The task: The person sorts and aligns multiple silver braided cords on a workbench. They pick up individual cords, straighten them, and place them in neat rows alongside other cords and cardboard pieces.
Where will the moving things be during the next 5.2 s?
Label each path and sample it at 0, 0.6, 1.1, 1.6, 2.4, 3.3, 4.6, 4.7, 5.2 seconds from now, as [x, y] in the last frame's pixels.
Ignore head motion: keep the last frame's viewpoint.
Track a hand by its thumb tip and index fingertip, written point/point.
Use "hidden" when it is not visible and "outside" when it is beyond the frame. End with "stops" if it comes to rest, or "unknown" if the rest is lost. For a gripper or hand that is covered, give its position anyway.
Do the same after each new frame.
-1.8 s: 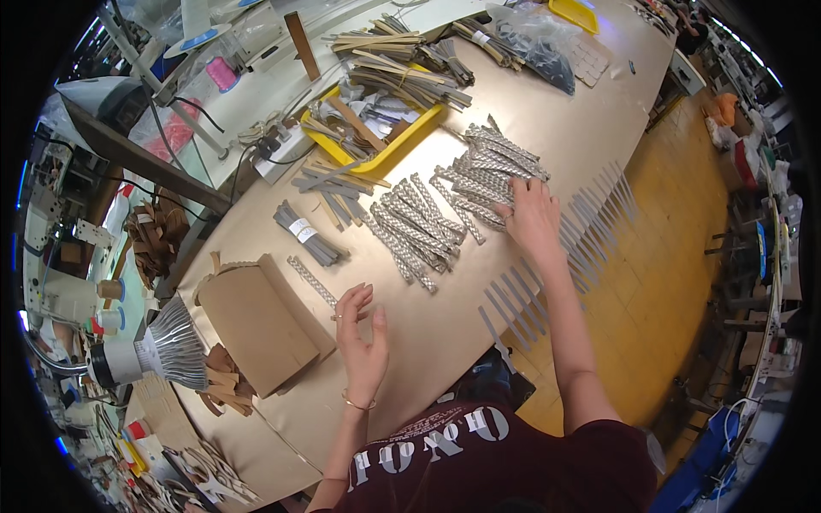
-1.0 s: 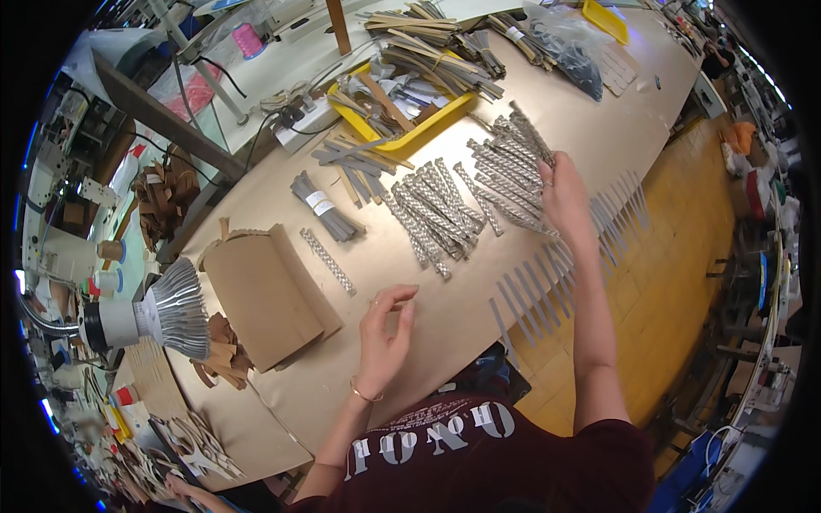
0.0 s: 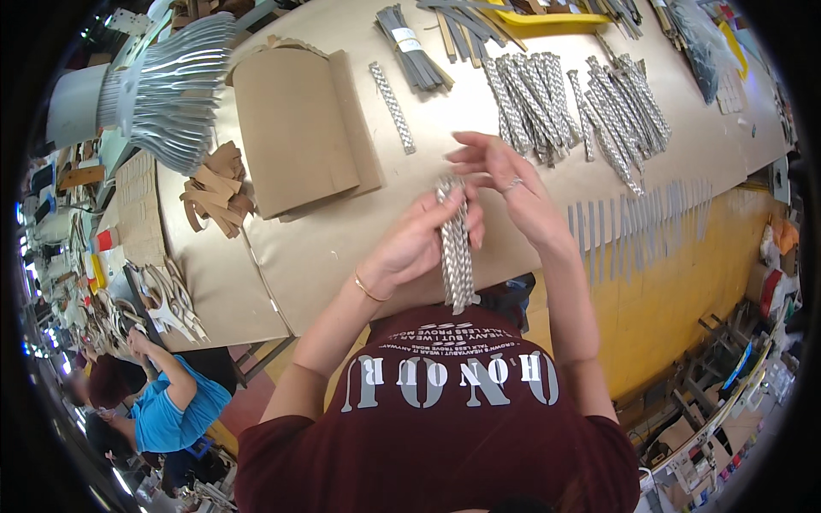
bunch of silver braided cords: [455, 244] [430, 196] [450, 222] [471, 77] [476, 68] stops
single silver braided cord: hidden hidden hidden hidden [626, 96] [462, 141] [490, 140] [482, 133] [508, 136]
left hand: [451, 185]/[474, 198] [391, 108]/[408, 125] [412, 123]/[418, 142] [498, 60]/[449, 39] [502, 141]/[480, 95] [410, 61]/[463, 84] [477, 90]/[498, 88] [472, 88]/[492, 87] [464, 84]/[516, 84]
right hand: [482, 155]/[452, 156] [443, 244]/[458, 267] [455, 261]/[464, 277] [620, 144]/[639, 135] [621, 112]/[629, 115] [480, 219]/[494, 251] [491, 197]/[497, 236] [478, 207]/[501, 235] [527, 192]/[530, 230]

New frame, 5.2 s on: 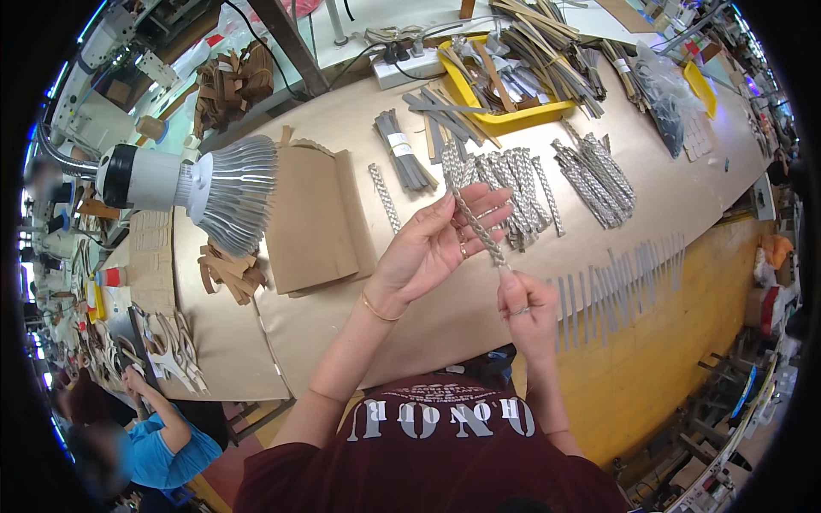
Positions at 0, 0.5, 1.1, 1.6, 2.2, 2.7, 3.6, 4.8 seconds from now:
single silver braided cord: [478, 231] [472, 269] [392, 346] [401, 337] [436, 243] [453, 187] stops
bunch of silver braided cords: hidden hidden hidden hidden hidden hidden [617, 166] [433, 355]
left hand: [442, 190]/[484, 187] [375, 181]/[469, 184] [347, 209]/[367, 289] [342, 200]/[417, 205] [415, 204]/[436, 211] [429, 234]/[421, 206] [443, 259]/[448, 245] [449, 315]/[453, 330]
right hand: [496, 275]/[502, 306] [489, 297]/[499, 313] [441, 342]/[465, 337] [447, 338]/[468, 334] [440, 299]/[458, 315] [564, 203]/[577, 206] [618, 183]/[627, 186] [410, 292]/[415, 302]

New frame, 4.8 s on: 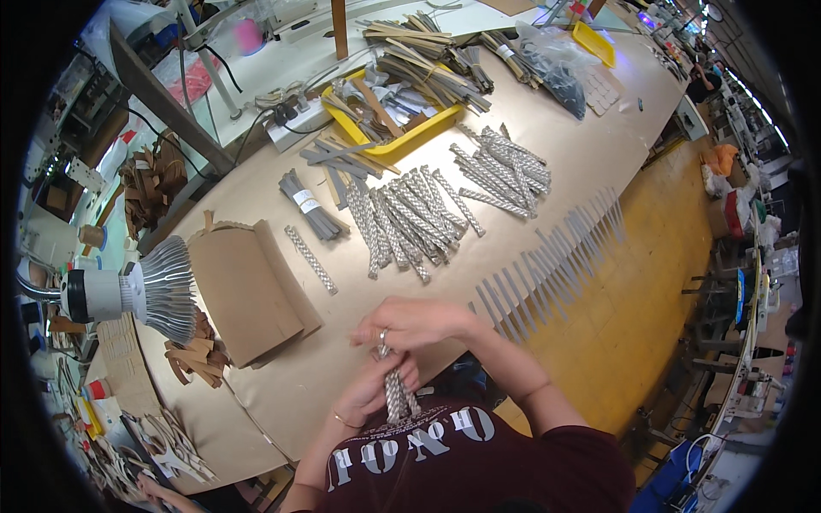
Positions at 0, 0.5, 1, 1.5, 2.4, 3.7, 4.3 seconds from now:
bunch of silver braided cords: [395, 385] [363, 349] [354, 299] [366, 297] [360, 310] [366, 220] [366, 220]
left hand: [398, 343]/[407, 356] [342, 295]/[356, 308] [320, 253]/[349, 242] [337, 262]/[367, 250] [327, 257]/[333, 265] [414, 289]/[401, 258] [418, 298]/[415, 273]
right hand: [351, 334]/[363, 341] [383, 271]/[359, 265] [368, 330]/[365, 349] [371, 329]/[366, 344] [370, 341]/[384, 362] [518, 177]/[526, 165] [542, 171]/[543, 168]

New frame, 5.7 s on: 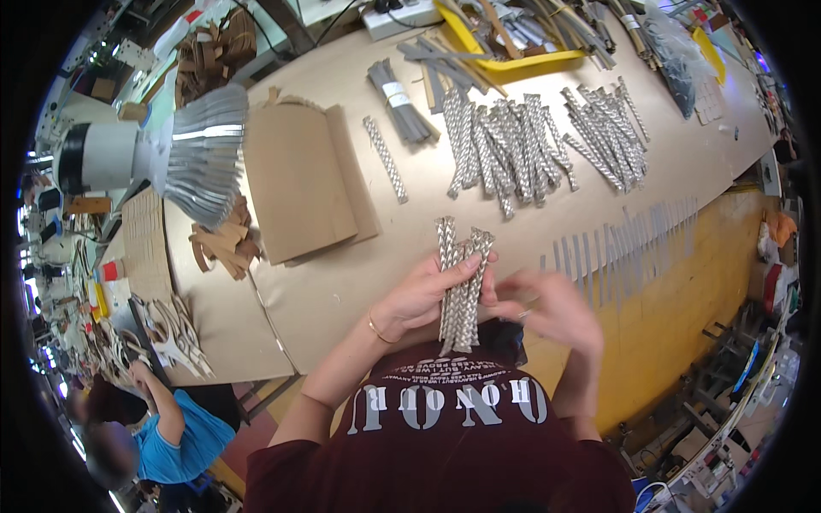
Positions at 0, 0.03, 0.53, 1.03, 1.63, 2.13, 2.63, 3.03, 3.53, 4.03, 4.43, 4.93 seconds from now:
bunch of silver braided cords: [462, 286] [461, 290] [446, 302] [420, 228] [421, 218] [421, 207] [422, 208] [437, 220] [460, 181] [517, 133] [518, 150] [518, 150]
left hand: [474, 253]/[497, 250] [473, 261]/[497, 260] [457, 260]/[478, 271] [411, 166]/[435, 158] [419, 157]/[447, 154] [422, 160]/[435, 156] [416, 156]/[435, 152] [446, 172]/[460, 171] [434, 125]/[448, 131] [510, 123]/[459, 83] [475, 199]/[462, 167] [483, 213]/[486, 193]
right hand: [493, 305]/[494, 280] [506, 300]/[514, 267] [445, 206]/[411, 204] [454, 248]/[454, 284] [458, 242]/[471, 224] [475, 242]/[484, 240] [471, 249]/[469, 231] [442, 246]/[441, 272] [467, 228]/[454, 226] [617, 157]/[635, 151] [619, 156]/[632, 151] [653, 155]/[656, 156]

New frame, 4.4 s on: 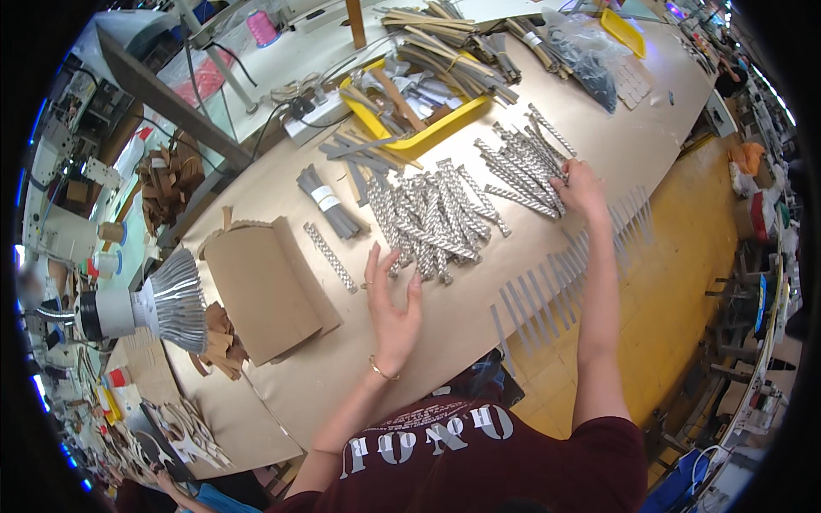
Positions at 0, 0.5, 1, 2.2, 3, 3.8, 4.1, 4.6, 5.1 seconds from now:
bunch of silver braided cords: [544, 151] [558, 143] [426, 284] [322, 359] [435, 208] [444, 201] hidden hidden hidden
bunch of silver braided cords: hidden hidden hidden [541, 158] [541, 158] [542, 157] [533, 155] [548, 138] [387, 277]
left hand: [415, 277]/[397, 252] [422, 289]/[421, 270] [427, 286]/[430, 248] [271, 306]/[290, 329] [415, 209]/[372, 178] [428, 277]/[420, 242] [435, 295]/[432, 268] [425, 295]/[426, 276] [394, 265]/[406, 238]
right hand: [553, 182]/[566, 171] [584, 168]/[588, 168] [443, 307]/[438, 314] [369, 383]/[377, 381] [433, 230]/[459, 237] [552, 166]/[562, 157] [534, 174]/[552, 163] [550, 159]/[559, 160] [422, 294]/[406, 292]

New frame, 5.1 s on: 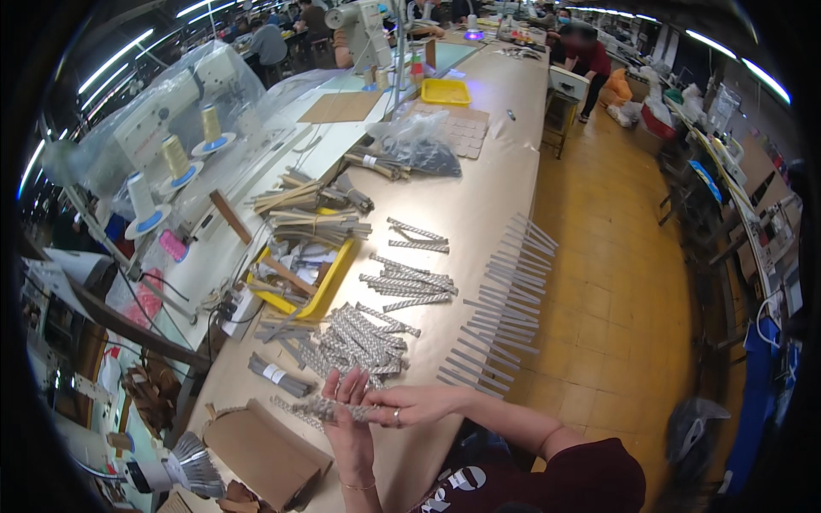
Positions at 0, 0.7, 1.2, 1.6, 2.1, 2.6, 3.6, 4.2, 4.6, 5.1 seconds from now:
bunch of silver braided cords: [337, 410] [323, 420] [351, 410] [308, 422] [312, 427] [329, 437] [361, 335] hidden hidden hidden
pile of silver braided cords: [358, 344] [358, 344] [358, 344] [358, 344] [358, 344] [358, 344] [359, 346] [387, 302] [392, 276] [394, 279]
left hand: [333, 400]/[336, 377] [307, 406]/[330, 412] [321, 395]/[334, 379] [262, 408]/[291, 407] [250, 428]/[280, 424] [274, 422]/[294, 436] [384, 378]/[338, 372] [423, 317]/[368, 315] unknown
right hand: [369, 411]/[363, 415] [365, 419]/[361, 418] [380, 424]/[396, 430] [339, 431]/[359, 432] [343, 436]/[364, 436] [354, 453]/[372, 453] [415, 329]/[425, 306] [439, 284]/[440, 243] [438, 294]/[432, 246] [438, 255]/[436, 217]

